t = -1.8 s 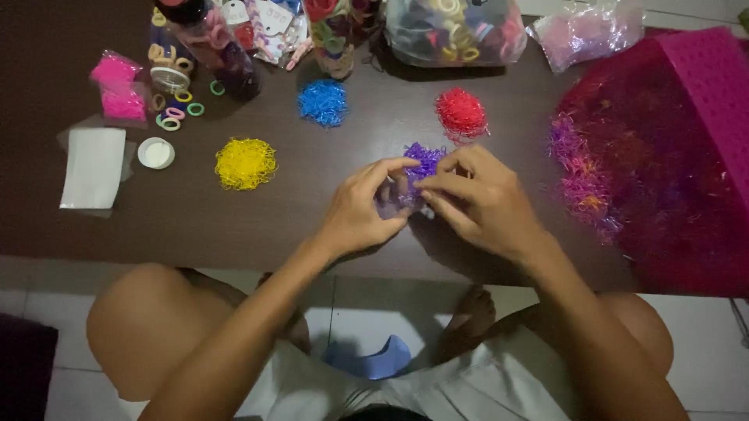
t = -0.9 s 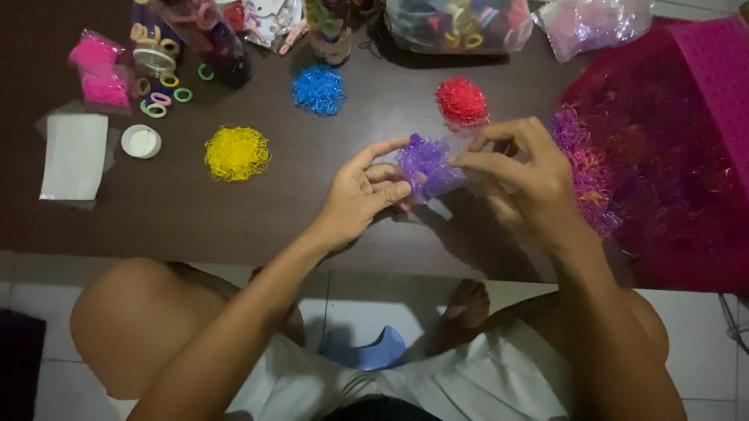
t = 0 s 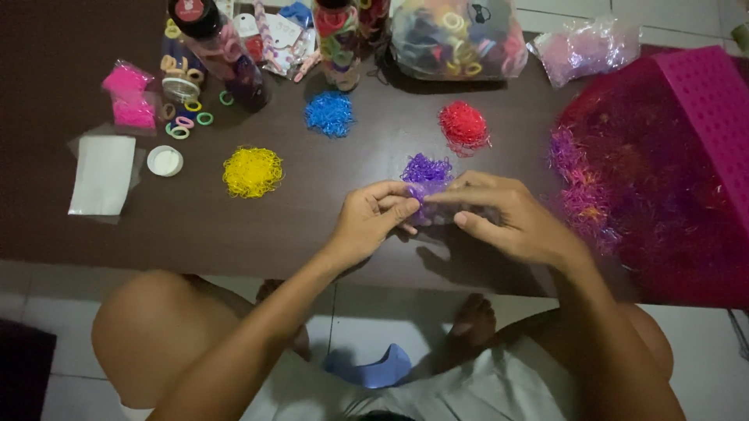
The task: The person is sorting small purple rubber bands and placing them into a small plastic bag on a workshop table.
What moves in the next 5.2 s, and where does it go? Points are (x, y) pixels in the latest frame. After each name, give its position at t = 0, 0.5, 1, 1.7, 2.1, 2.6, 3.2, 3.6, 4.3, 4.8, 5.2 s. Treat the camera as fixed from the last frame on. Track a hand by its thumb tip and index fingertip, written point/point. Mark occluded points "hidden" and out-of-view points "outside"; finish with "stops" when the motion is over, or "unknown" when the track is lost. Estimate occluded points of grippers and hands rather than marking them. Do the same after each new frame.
small clear plastic bag: (433, 203) (428, 206) (430, 213) (423, 212) (418, 208) (435, 200) (429, 207) (428, 206) (426, 207) (428, 207) (421, 229)
left hand: (418, 202)/(419, 191) (411, 191)/(418, 186) (415, 194)/(420, 194) (412, 188)/(417, 187) (401, 183)/(411, 182) (413, 209)/(414, 183) (417, 208)/(418, 188) (420, 206)/(418, 195) (418, 202)/(420, 203) (423, 212)/(426, 198) (427, 242)/(441, 191)
right hand: (454, 216)/(428, 200) (451, 226)/(421, 199) (456, 259)/(420, 196) (432, 263)/(405, 196) (425, 261)/(410, 200) (457, 206)/(434, 205) (456, 215)/(435, 220) (455, 212)/(426, 210) (444, 216)/(419, 201) (447, 209)/(419, 191) (435, 228)/(418, 221)

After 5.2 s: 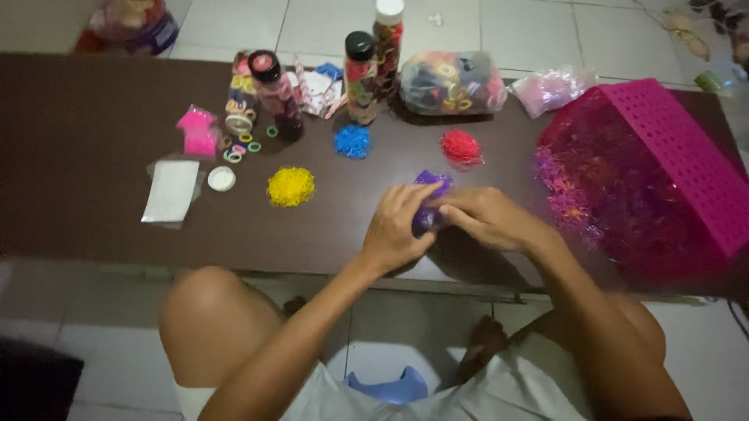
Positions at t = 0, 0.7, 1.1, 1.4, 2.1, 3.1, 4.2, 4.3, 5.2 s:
small clear plastic bag: (428, 215) (356, 152) (370, 168) (371, 164) (375, 168) (375, 168) (433, 199) (432, 198) (429, 218)
left hand: (434, 231)/(443, 184) (383, 156)/(362, 128) (394, 170)/(371, 138) (392, 169)/(370, 137) (396, 172)/(377, 141) (397, 173)/(378, 141) (437, 218)/(435, 175) (437, 219)/(437, 176) (443, 226)/(452, 189)
right hand: (439, 207)/(426, 209) (388, 240)/(390, 196) (404, 190)/(415, 160) (487, 185)/(492, 184) (475, 199)/(477, 192) (478, 193)/(479, 186) (468, 184)/(465, 182) (460, 189)/(460, 185) (433, 223)/(439, 233)

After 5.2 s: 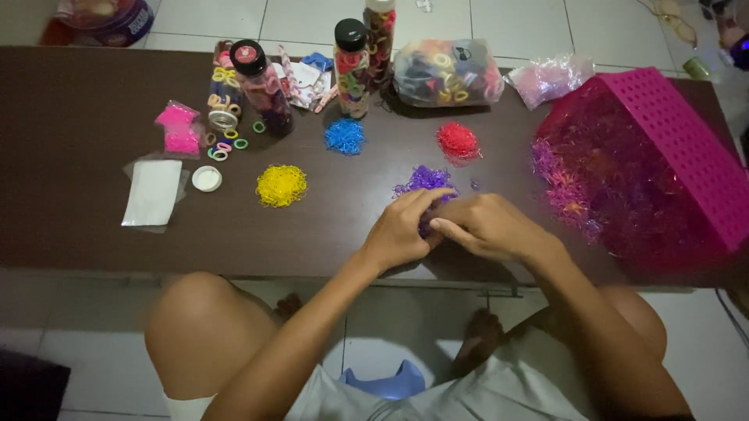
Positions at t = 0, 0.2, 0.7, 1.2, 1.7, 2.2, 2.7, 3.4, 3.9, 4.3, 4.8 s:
small clear plastic bag: (431, 220) (434, 216) (413, 198) (407, 192) (408, 191) (409, 191) (409, 192) (408, 193) (409, 192) (410, 191) (421, 199)
left hand: (445, 228)/(454, 190) (444, 227)/(452, 192) (433, 212)/(421, 167) (428, 204)/(414, 161) (429, 203)/(415, 162) (430, 204)/(416, 164) (430, 202)/(419, 164) (430, 205)/(417, 165) (430, 204)/(419, 165) (431, 205)/(420, 165) (438, 218)/(430, 172)
right hand: (436, 226)/(441, 235) (439, 217)/(444, 234) (489, 190)/(490, 175) (483, 194)/(475, 187) (467, 203)/(466, 198) (482, 193)/(479, 185) (484, 188)/(485, 183) (481, 194)/(481, 187) (498, 186)/(487, 182) (493, 194)/(483, 183) (485, 194)/(483, 187)

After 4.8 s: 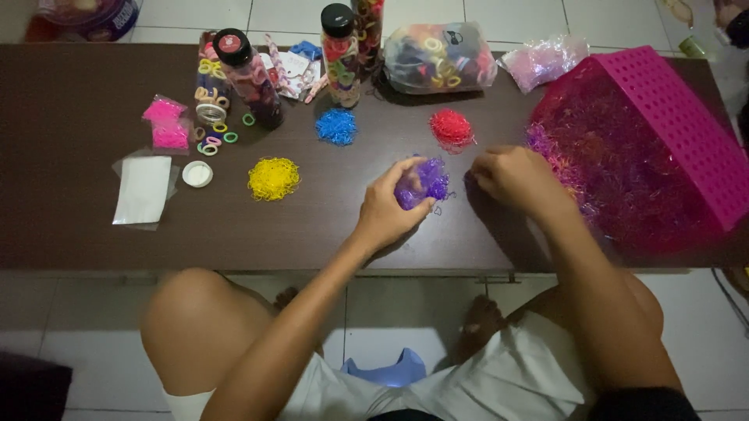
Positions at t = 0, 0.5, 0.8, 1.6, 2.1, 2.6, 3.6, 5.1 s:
small clear plastic bag: (414, 187) (424, 192) (423, 190) (423, 188) (428, 205) (424, 208) (423, 207) (416, 191)
left hand: (432, 206)/(423, 160) (429, 211)/(434, 171) (432, 210)/(432, 167) (432, 210)/(432, 165) (440, 224)/(444, 178) (438, 219)/(445, 182) (438, 221)/(444, 179) (436, 207)/(424, 158)
right hand: (480, 181)/(478, 173) (469, 174)/(470, 169) (463, 163)/(460, 153) (463, 162)/(458, 160) (433, 222)/(432, 203) (425, 219)/(426, 208) (429, 209)/(420, 205) (460, 197)/(460, 187)

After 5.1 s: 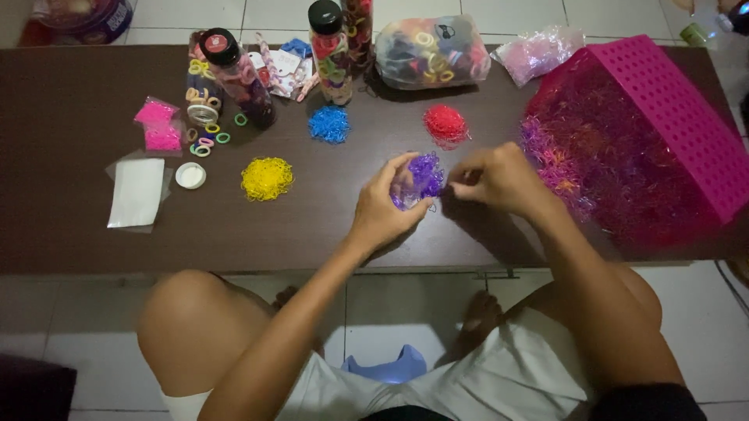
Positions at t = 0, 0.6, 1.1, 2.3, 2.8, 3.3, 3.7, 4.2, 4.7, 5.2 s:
small clear plastic bag: (408, 188) (417, 192) (415, 191) (416, 199) (416, 204) (419, 196) (420, 190) (390, 174) (390, 176) (416, 180)
left hand: (429, 204)/(415, 154) (431, 213)/(427, 163) (430, 212)/(428, 161) (441, 223)/(432, 168) (437, 224)/(437, 178) (434, 214)/(434, 173) (431, 216)/(427, 159) (411, 181)/(394, 146) (415, 186)/(391, 146) (422, 200)/(414, 157)
right hand: (454, 193)/(453, 183) (435, 175)/(435, 161) (454, 179)/(439, 174) (420, 223)/(414, 211) (414, 227)/(409, 219) (434, 202)/(429, 197) (440, 185)/(443, 189) (449, 202)/(445, 164) (455, 185)/(455, 178) (467, 173)/(464, 167)

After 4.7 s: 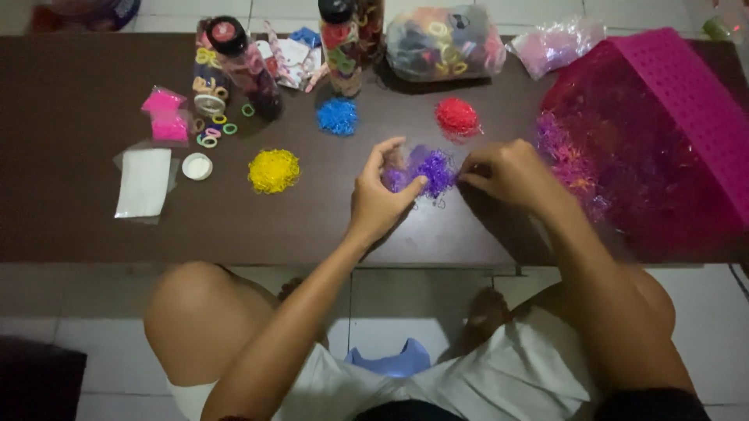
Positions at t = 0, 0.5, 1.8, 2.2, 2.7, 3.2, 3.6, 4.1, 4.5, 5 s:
small clear plastic bag: (399, 171) (425, 175) (421, 195) (430, 185) (430, 192) (432, 184) (434, 183) (433, 187) (424, 185) (425, 189)
left hand: (424, 181)/(401, 140) (431, 197)/(424, 151) (451, 222)/(444, 160) (420, 175)/(428, 166) (420, 178)/(427, 170) (421, 175)/(430, 177) (418, 178)/(428, 182) (421, 180)/(429, 185) (417, 174)/(428, 181) (428, 183)/(426, 190)
right hand: (465, 181)/(465, 174) (478, 169)/(475, 163) (431, 196)/(428, 204) (453, 193)/(441, 189) (444, 197)/(432, 188) (452, 190)/(444, 192) (453, 182)/(451, 196) (451, 198)/(448, 203) (448, 196)/(441, 196) (441, 200)/(433, 200)

